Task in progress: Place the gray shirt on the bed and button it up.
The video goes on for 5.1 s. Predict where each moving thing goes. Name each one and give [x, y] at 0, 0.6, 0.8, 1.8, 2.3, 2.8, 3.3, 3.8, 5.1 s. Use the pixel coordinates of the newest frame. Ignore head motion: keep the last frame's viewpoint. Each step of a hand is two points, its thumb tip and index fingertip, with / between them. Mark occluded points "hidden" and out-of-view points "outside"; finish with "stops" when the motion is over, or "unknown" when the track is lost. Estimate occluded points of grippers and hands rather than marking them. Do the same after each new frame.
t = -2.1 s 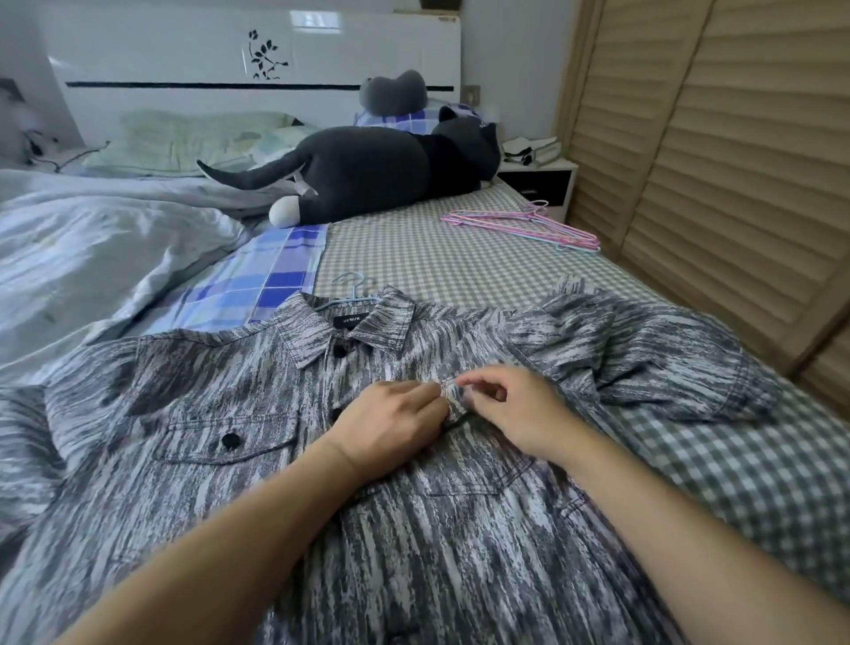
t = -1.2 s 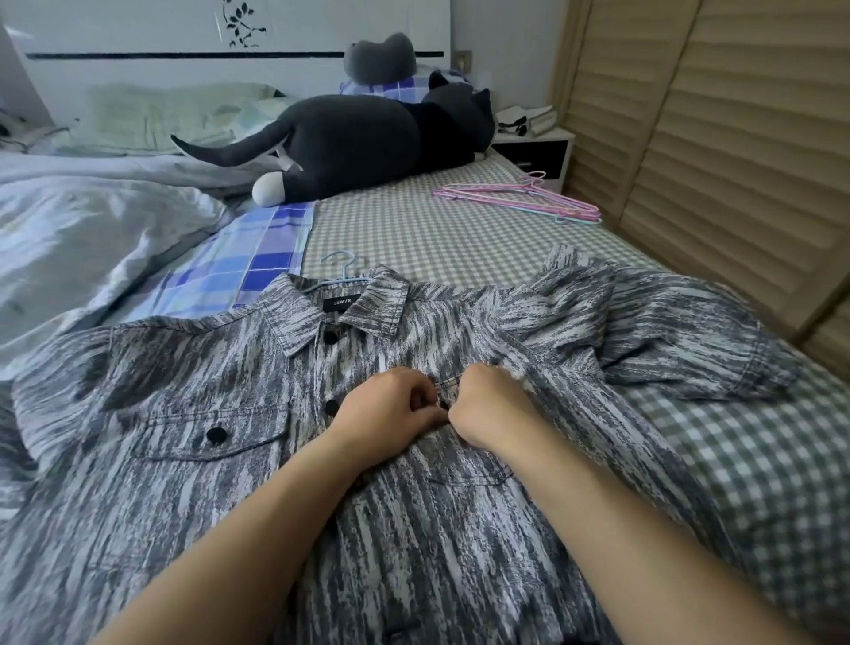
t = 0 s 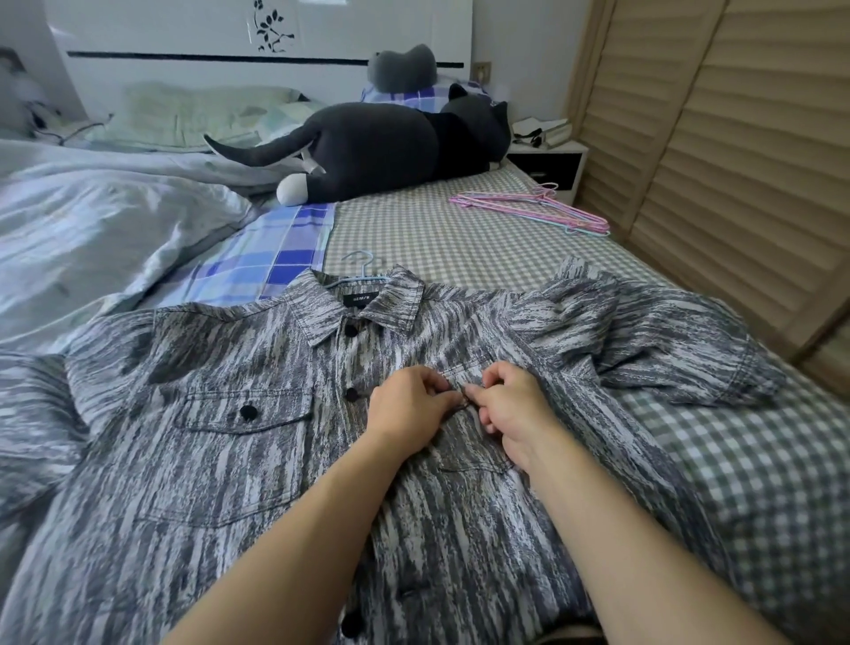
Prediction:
gray patterned button-up shirt: [361, 455] [360, 455] [359, 456] [358, 457] [359, 451] [366, 448] [359, 452] [359, 451] [344, 495]
left hand: [461, 392]/[449, 397] [448, 397]/[449, 407] [439, 400]/[447, 406] [448, 399]/[448, 403] [451, 394]/[461, 387] [444, 390]/[440, 393] [459, 387]/[455, 386] [447, 393]/[451, 397] [283, 638]/[298, 554]
right hand: [473, 392]/[487, 389] [462, 390]/[472, 385] [462, 388]/[467, 386] [463, 383]/[480, 377] [477, 392]/[495, 384] [475, 382]/[480, 384] [472, 374]/[494, 376] [474, 385]/[478, 374] [366, 525]/[377, 471]

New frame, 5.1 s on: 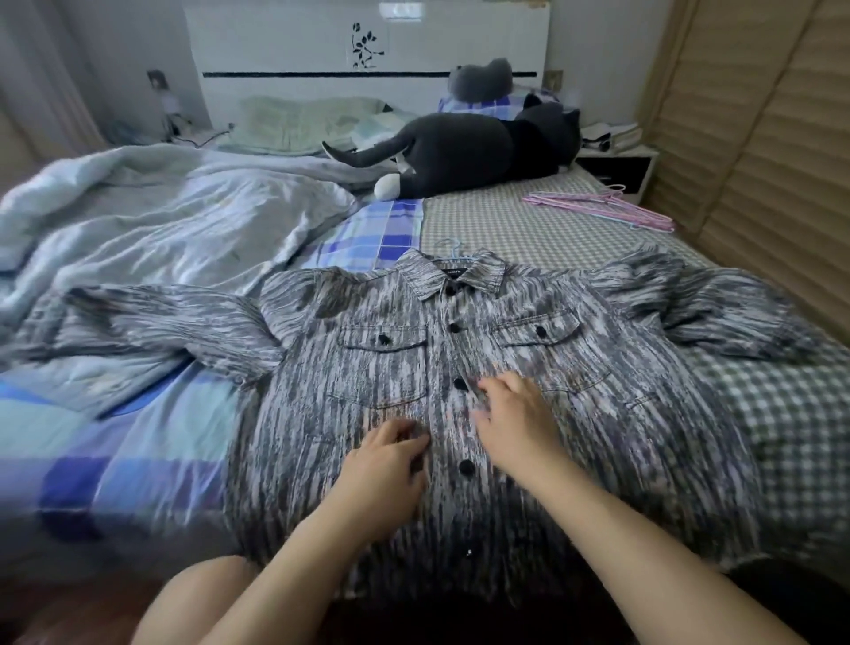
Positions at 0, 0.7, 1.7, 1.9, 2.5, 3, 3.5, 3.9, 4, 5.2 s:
left hand: [424, 468]/[427, 427] [449, 389]/[458, 390] [443, 392]/[454, 388] [446, 393]/[456, 389] [451, 386]/[460, 387] [450, 382]/[460, 383] [461, 376]/[461, 397] [453, 380]/[452, 386] [451, 376]/[446, 380] [449, 383]/[434, 361]
right hand: [474, 414]/[480, 383] [480, 392]/[488, 376] [472, 394]/[470, 374] [472, 402]/[470, 376] [474, 401]/[462, 378] [464, 413]/[463, 367] [452, 398]/[463, 377] [461, 391]/[456, 377] [464, 386]/[458, 376] [459, 380]/[459, 384]

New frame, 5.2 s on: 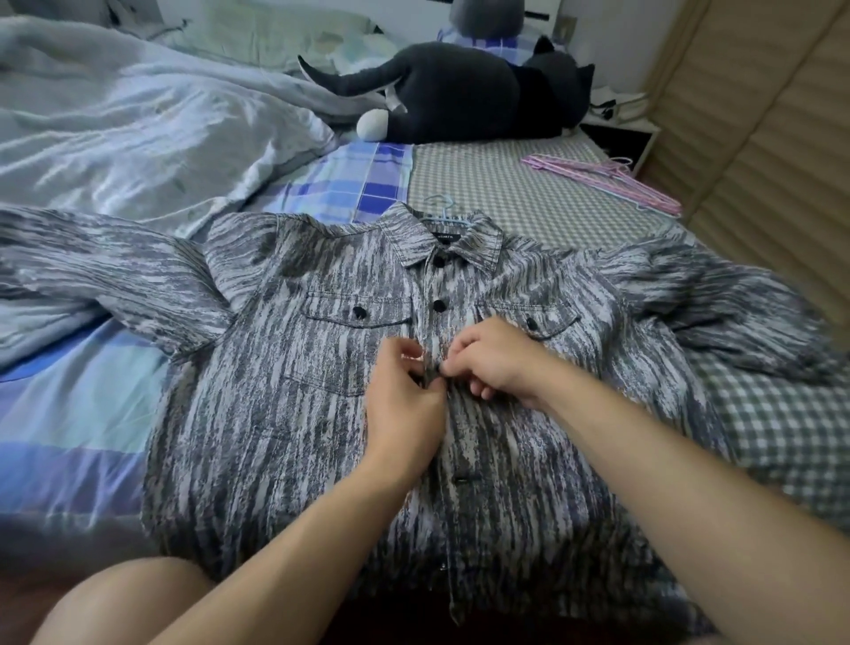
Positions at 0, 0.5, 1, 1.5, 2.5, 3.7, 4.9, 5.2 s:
left hand: [438, 375]/[422, 348] [435, 377]/[428, 339] [404, 353]/[403, 366] [402, 386]/[408, 341] [457, 482]/[452, 460] [445, 495]/[447, 487] [432, 474]/[417, 473] [438, 479]/[421, 482]
right hand: [449, 372]/[449, 377] [456, 369]/[453, 373] [446, 374]/[462, 382] [489, 376]/[497, 341] [521, 479]/[535, 443] [460, 504]/[453, 471] [474, 485]/[467, 475] [438, 468]/[450, 473]

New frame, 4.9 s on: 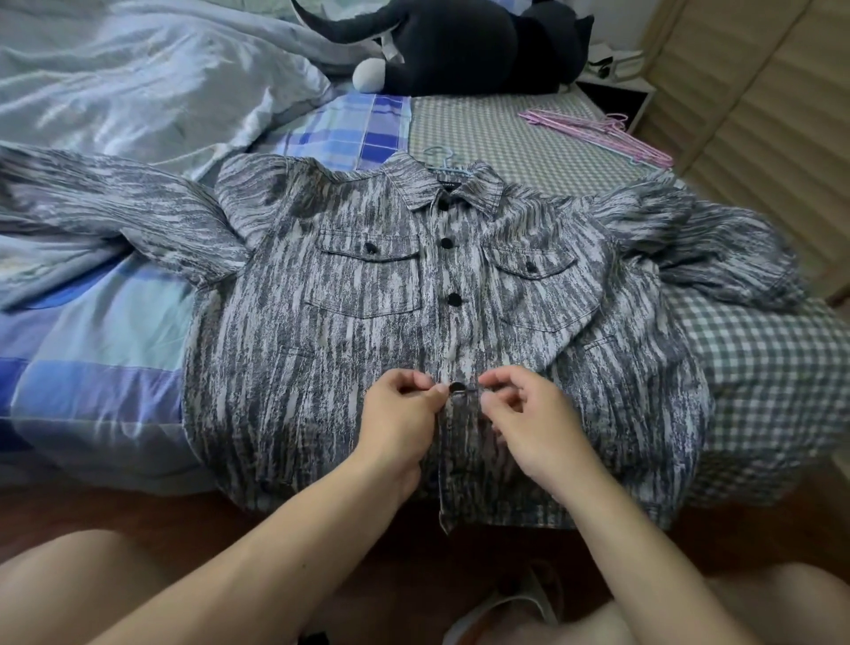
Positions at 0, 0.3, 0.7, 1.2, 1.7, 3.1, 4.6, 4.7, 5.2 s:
gray patterned button-up shirt: [452, 319] [452, 318] [450, 317] [453, 315] [453, 315] [447, 319] [451, 315] [452, 314] [456, 302]
left hand: [445, 387]/[431, 385] [451, 388]/[437, 388] [444, 401]/[439, 392] [456, 380]/[436, 370] [451, 391]/[438, 380] [441, 383]/[432, 392] [440, 365]/[436, 395] [442, 365]/[430, 395] [388, 227]/[392, 242]
right hand: [483, 392]/[477, 383] [452, 377]/[462, 381] [451, 378]/[474, 388] [450, 363]/[482, 383] [479, 374]/[467, 355] [460, 364]/[475, 377] [458, 379]/[459, 376] [468, 383]/[464, 378] [534, 183]/[521, 181]

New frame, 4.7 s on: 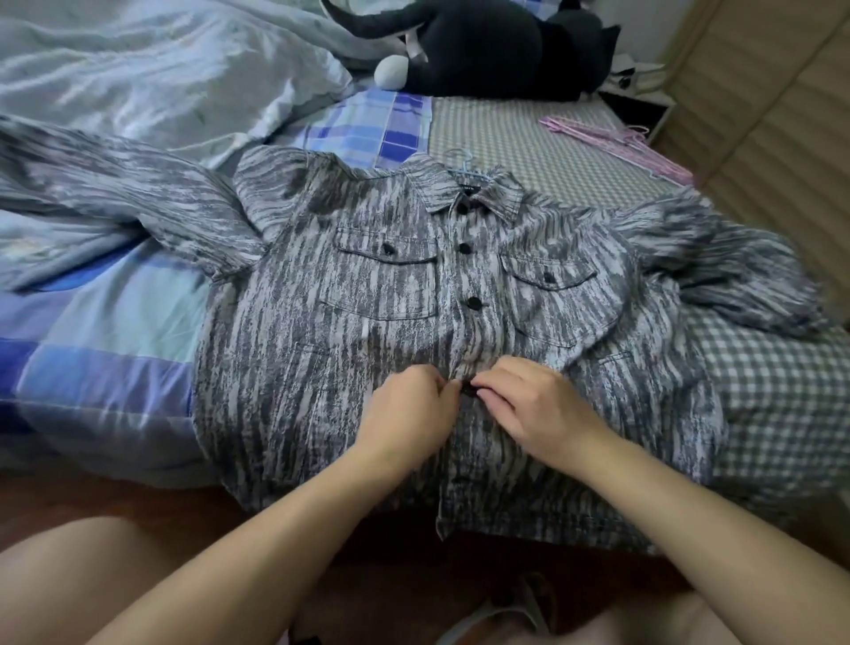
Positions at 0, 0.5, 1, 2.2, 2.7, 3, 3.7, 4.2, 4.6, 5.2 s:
gray patterned button-up shirt: [467, 322] [474, 310] [451, 260] [498, 260] [503, 260] [504, 262] [504, 256] stops
left hand: [455, 373]/[442, 403] [409, 229]/[413, 245] [376, 166]/[359, 171] [429, 440]/[437, 354] [374, 402]/[402, 382] [459, 320]/[469, 311] [472, 313]/[478, 313] [497, 316]/[492, 323] [488, 313]/[497, 324] [482, 311]/[485, 317]
right hand: [482, 394]/[477, 388] [559, 192]/[545, 189] [547, 188]/[532, 177] [547, 392]/[543, 330] [615, 398]/[574, 368] [498, 404]/[507, 312] [544, 319]/[540, 323] [544, 340]/[527, 313] [523, 340]/[518, 344] [510, 343]/[501, 316]

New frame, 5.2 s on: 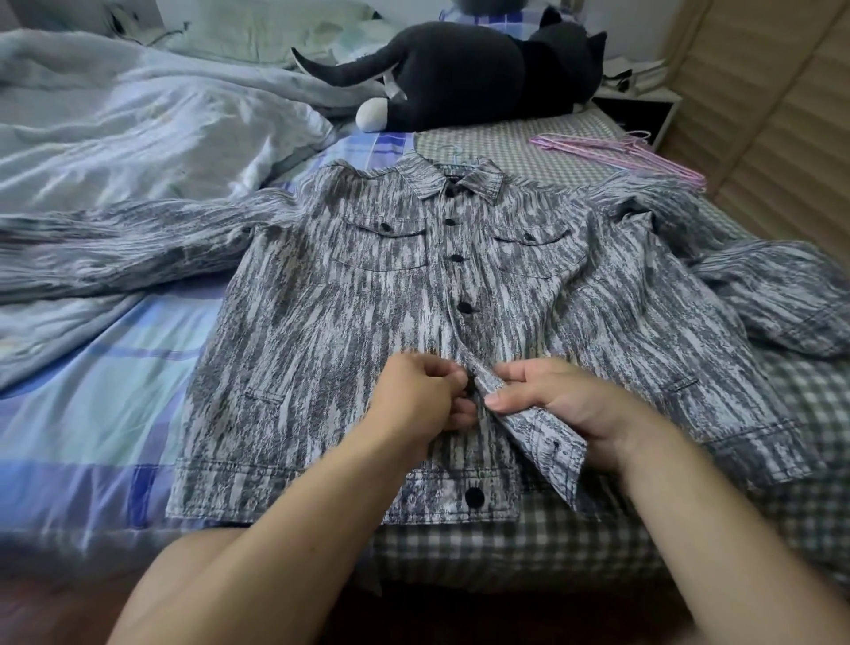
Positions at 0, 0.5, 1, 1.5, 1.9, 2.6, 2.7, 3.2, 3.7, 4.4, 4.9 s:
gray patterned button-up shirt: [465, 314] [465, 316] [465, 315] [464, 314] [470, 316] [463, 313] [462, 315] [462, 312] [458, 312] [448, 303] [445, 304]
left hand: [458, 376]/[463, 381] [470, 369]/[466, 394] [459, 375]/[456, 383] [463, 392]/[440, 379] [467, 388]/[461, 389] [469, 377]/[440, 370] [469, 380]/[439, 370] [463, 401]/[442, 381] [447, 390]/[441, 381] [448, 351]/[462, 344] [456, 359]/[469, 340]
right hand: [487, 418]/[483, 376] [464, 430]/[464, 381] [482, 392]/[491, 379] [482, 385]/[475, 405] [485, 397]/[505, 391] [482, 374]/[472, 356] [478, 376]/[467, 360] [485, 364]/[487, 363] [473, 389]/[484, 365] [481, 343]/[481, 335] [481, 347]/[484, 345]

